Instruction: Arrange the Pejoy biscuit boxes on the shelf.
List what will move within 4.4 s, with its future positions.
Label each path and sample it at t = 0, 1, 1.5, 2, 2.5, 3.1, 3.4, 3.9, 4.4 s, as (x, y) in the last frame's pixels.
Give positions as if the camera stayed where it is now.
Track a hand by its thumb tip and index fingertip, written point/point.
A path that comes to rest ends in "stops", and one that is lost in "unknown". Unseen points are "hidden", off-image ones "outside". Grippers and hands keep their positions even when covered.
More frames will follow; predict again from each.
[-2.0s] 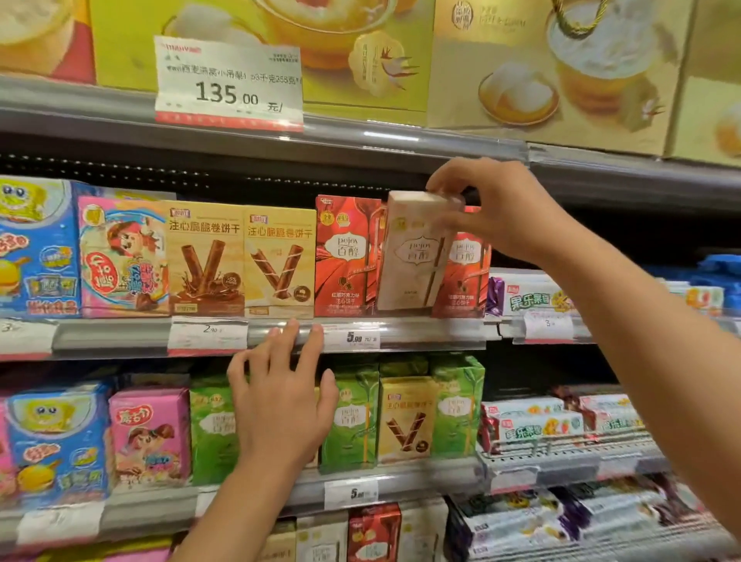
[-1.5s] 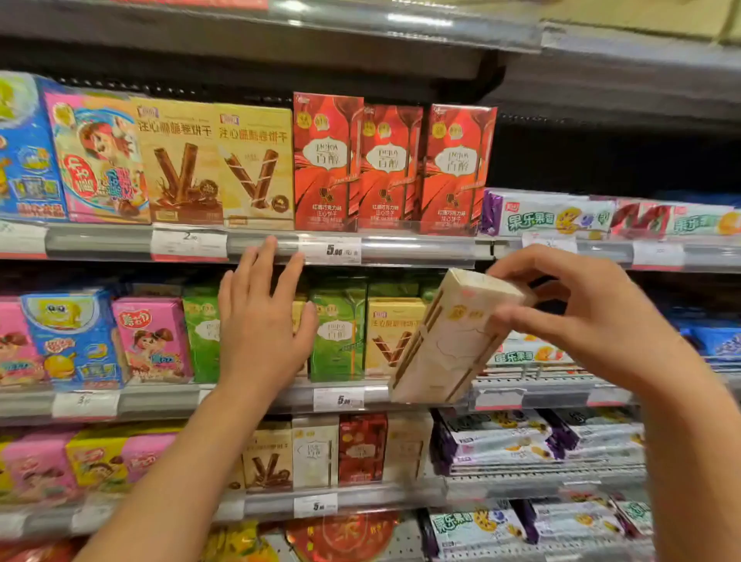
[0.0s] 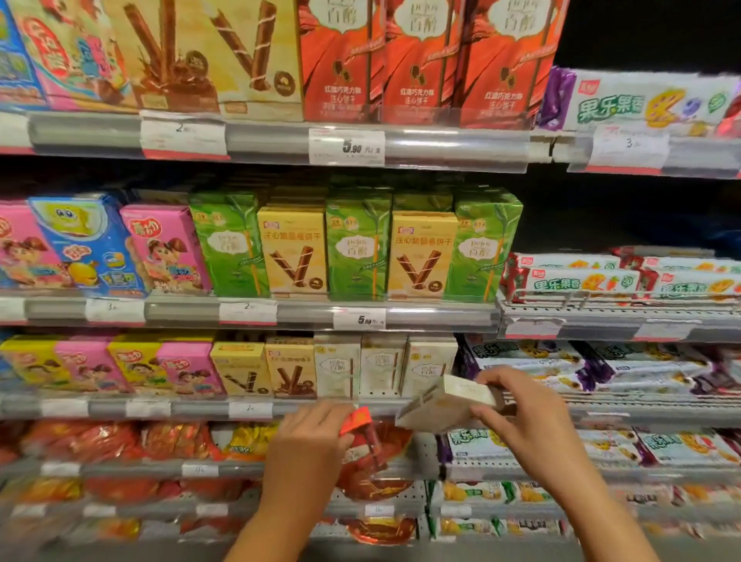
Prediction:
white Pejoy biscuit box: (449, 406) (362, 380) (364, 367) (362, 362) (360, 347) (356, 303) stops
red Pejoy biscuit box: (361, 440) (285, 454) (300, 435) (330, 424) (390, 393) (514, 62) outside outside (429, 24)
left hand: (355, 462)/(353, 422) (285, 440)/(285, 411) (299, 444)/(299, 410) (323, 416)/(325, 386) (380, 355)/(383, 328) (353, 206)/(336, 142) (355, 202)/(339, 145) stops
right hand: (472, 414)/(474, 390) (396, 388)/(393, 370) (401, 379)/(397, 352) (371, 390)/(372, 366) (406, 385)/(411, 348) (575, 37)/outside outside outside outside

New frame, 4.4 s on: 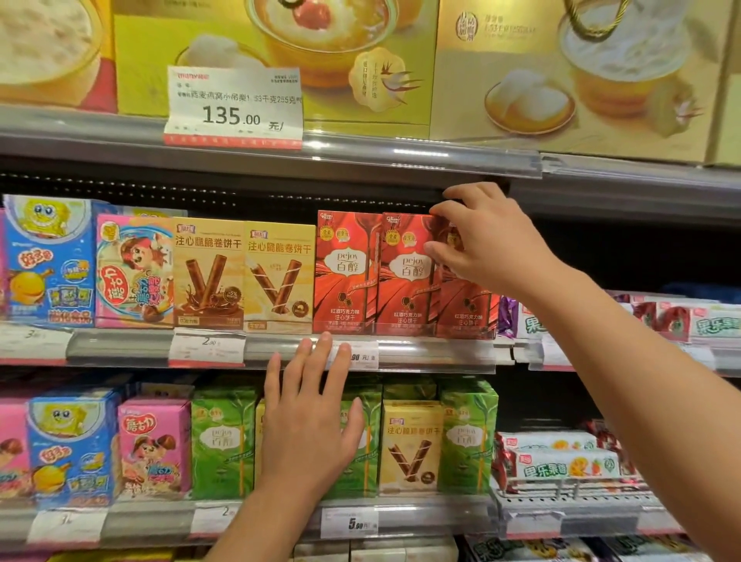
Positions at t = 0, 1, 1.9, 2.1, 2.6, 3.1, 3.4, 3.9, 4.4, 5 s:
yellow crispy roll biscuit box: (410, 447) (410, 447) (410, 447) (410, 447) (410, 447) (410, 447) (410, 447) (399, 447) (407, 457) (405, 534)
green Pejoy biscuit box: (222, 445) (222, 445) (222, 445) (222, 445) (222, 445) (222, 445) (222, 445) (222, 445) (222, 445) (237, 440)
left hand: (355, 403)/(341, 352) (356, 392)/(343, 352) (358, 392)/(343, 351) (357, 393)/(342, 352) (359, 394)/(343, 354) (357, 392)/(341, 352) (352, 403)/(345, 356) outside/(244, 521) outside/(245, 522) (230, 433)/(223, 380)
right hand: (426, 244)/(436, 205) (359, 222)/(365, 211) (358, 215)/(363, 205) (379, 210)/(383, 202) (401, 220)/(407, 213) (405, 228)/(403, 209) (444, 307)/(436, 285) (406, 453)/(413, 406) (425, 460)/(417, 428) (425, 544)/(414, 493)

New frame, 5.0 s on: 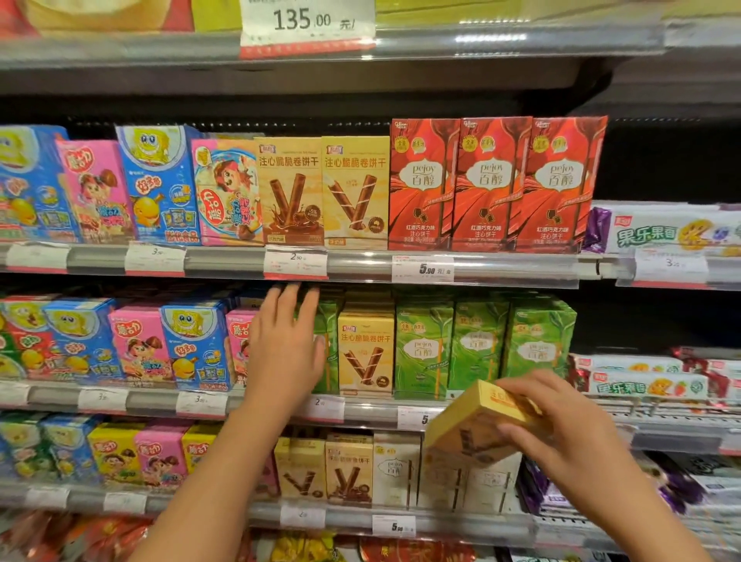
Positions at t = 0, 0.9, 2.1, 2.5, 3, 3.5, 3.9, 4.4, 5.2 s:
yellow crispy roll biscuit box: (480, 424) (323, 370) (302, 353) (308, 351) stops
green Pejoy biscuit box: (324, 345) (212, 462) (207, 491) (247, 484) (408, 459) (499, 370) (489, 358) (480, 356) (478, 355)
left hand: (319, 337)/(309, 293) (200, 438)/(205, 400) (198, 468)/(204, 431) (248, 459)/(248, 416) (361, 416)/(370, 390) (417, 441)/(401, 416) (419, 445)/(401, 407) stops
right hand: (501, 431)/(491, 389) (333, 364)/(330, 330) (305, 345)/(307, 313) (250, 489)/(266, 414) (422, 454)/(420, 406) (524, 373)/(535, 336) (513, 359)/(522, 323) (512, 322)/(508, 309) (559, 335)/(562, 305)

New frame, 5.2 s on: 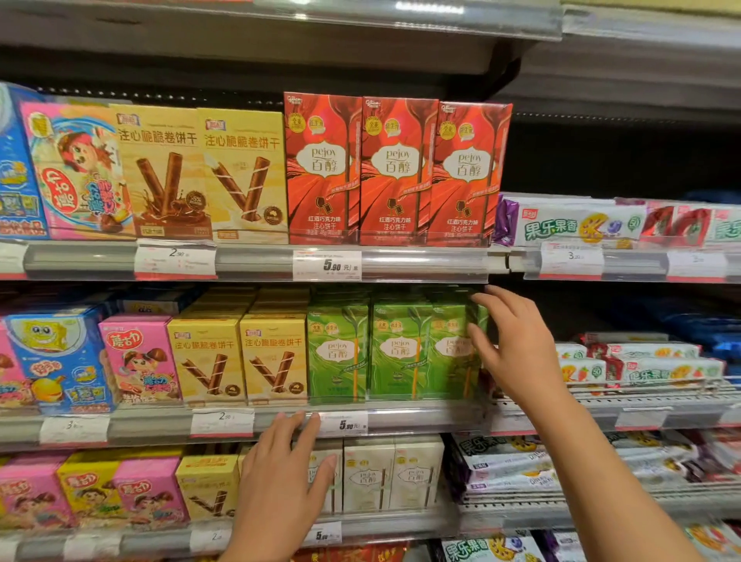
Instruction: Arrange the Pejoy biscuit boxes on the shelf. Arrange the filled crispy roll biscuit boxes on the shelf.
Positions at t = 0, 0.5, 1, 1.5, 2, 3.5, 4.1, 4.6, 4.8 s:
brown chocolate crispy roll biscuit box: (162, 173) (162, 173) (162, 173) (162, 173) (162, 173) (133, 160) (286, 469) (316, 533) (299, 547)
left hand: (333, 456)/(320, 416) (333, 342)/(329, 300) (344, 342)/(335, 309) (300, 330)/(294, 296) (146, 319)/(121, 267) (105, 317)/(89, 266) (154, 506)/(163, 468) (201, 495)/(214, 450) (182, 510)/(211, 467)
right hand: (474, 330)/(477, 298) (478, 324)/(479, 305) (478, 329)/(477, 304) (430, 329)/(423, 288) (363, 338)/(360, 272) (115, 128)/(109, 60) (285, 470)/(294, 417) outside/(311, 512) outside/(289, 525)

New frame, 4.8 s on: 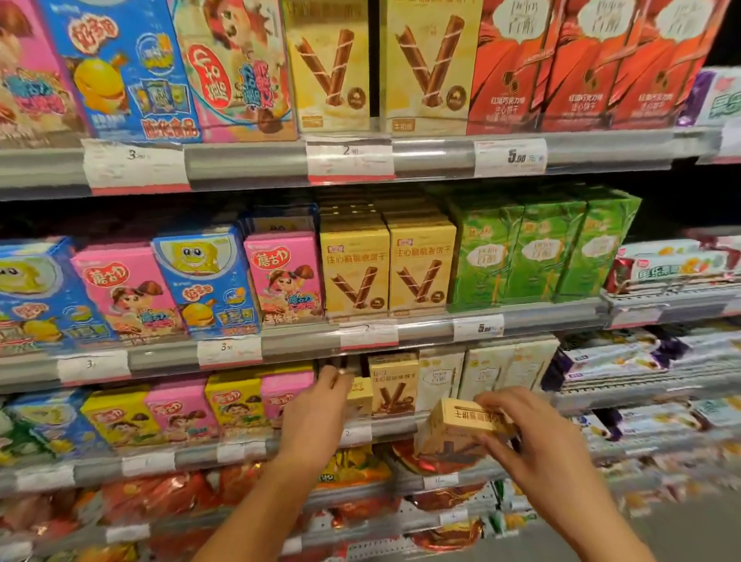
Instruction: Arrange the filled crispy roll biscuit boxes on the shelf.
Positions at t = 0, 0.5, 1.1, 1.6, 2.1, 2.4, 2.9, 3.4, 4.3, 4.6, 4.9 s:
brown chocolate crispy roll biscuit box: (461, 431) (378, 412) (340, 400) (339, 390) (340, 390) (344, 390) (344, 390) (344, 390) (344, 390) (344, 390) hidden
yellow crispy roll biscuit box: (357, 397) (293, 463) (258, 480) (269, 471) (287, 465) (323, 478) (402, 477) (431, 478) (424, 319) (399, 46) outside
left hand: (333, 413)/(349, 376) (276, 498)/(281, 451) (254, 508)/(249, 465) (269, 497)/(262, 453) (283, 461)/(281, 424) (323, 473)/(327, 433) (331, 398)/(338, 368) (334, 382)/(338, 355) (322, 325)/(317, 297) (278, 239)/(250, 180) (278, 233)/(248, 173)
right hand: (480, 450)/(474, 412) (387, 431)/(380, 394) (351, 414)/(342, 385) (356, 397)/(348, 371) (355, 410)/(347, 381) (336, 486)/(344, 417) (414, 482)/(413, 445) (445, 484)/(445, 448) (455, 318)/(461, 271) (470, 78)/outside outside

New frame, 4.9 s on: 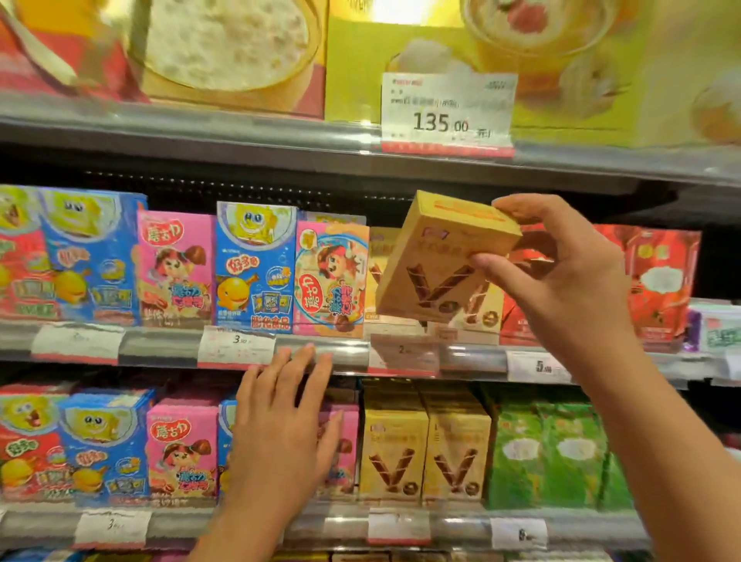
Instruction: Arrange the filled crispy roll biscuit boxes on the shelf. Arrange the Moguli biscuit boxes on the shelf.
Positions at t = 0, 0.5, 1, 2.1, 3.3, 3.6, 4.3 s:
yellow crispy roll biscuit box: (445, 260) (416, 267) (403, 280) stops
pink Moguli biscuit box: (330, 279) (330, 279) (330, 279) (334, 281) (237, 406) (151, 435) outside
blue SpongeBob snack box: (93, 255) (93, 255) (93, 255) (93, 255) (93, 255) (93, 255) (130, 262)
left hand: (335, 415)/(319, 358) (337, 414)/(322, 359) (337, 416)/(323, 363) (257, 411)/(253, 359) (179, 377)/(167, 284) (108, 392)/(121, 339) outside
right hand: (479, 255)/(498, 206) (444, 256)/(455, 214) (425, 246)/(430, 223) (328, 253)/(341, 236) (208, 366)/(211, 321) (118, 358)/(122, 327) (66, 223)/(97, 187)

